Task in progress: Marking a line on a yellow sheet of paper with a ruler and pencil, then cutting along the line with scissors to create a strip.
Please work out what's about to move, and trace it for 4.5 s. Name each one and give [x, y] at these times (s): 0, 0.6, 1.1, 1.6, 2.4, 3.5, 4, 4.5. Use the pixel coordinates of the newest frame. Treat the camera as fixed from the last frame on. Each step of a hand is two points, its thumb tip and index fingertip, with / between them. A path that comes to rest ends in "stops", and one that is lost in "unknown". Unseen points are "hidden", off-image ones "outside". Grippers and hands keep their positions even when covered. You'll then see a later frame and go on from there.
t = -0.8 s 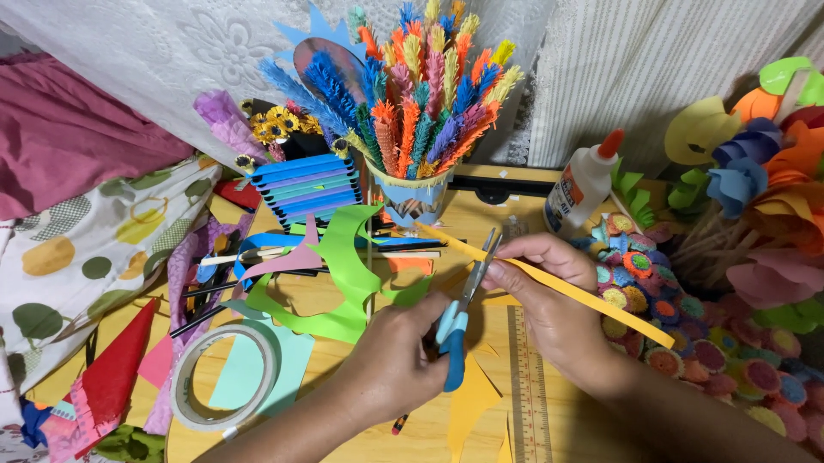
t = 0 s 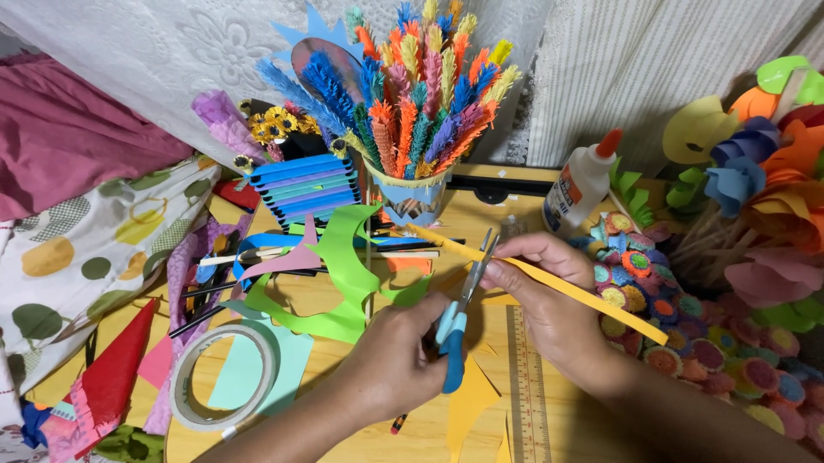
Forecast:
left hand: [452, 352]/[452, 339] [451, 352]/[450, 338] [453, 357]/[466, 328] [453, 359]/[456, 340] stops

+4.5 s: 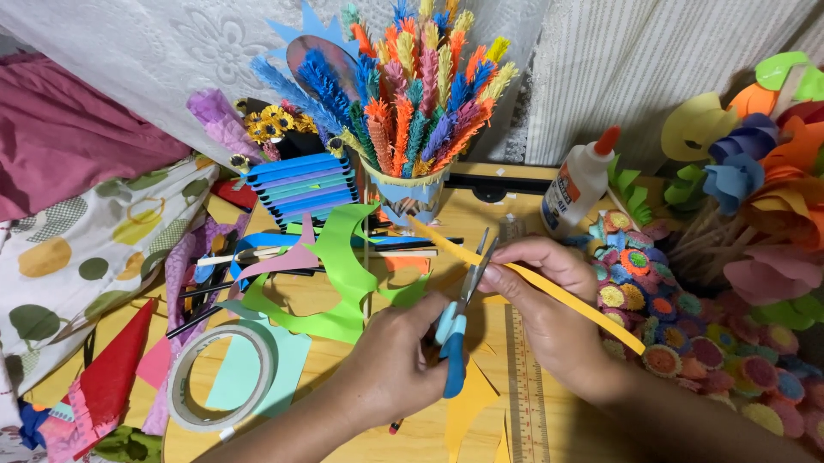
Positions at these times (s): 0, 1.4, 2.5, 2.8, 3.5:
long yellow paper strip: [527, 274] [520, 267] [516, 267] stops

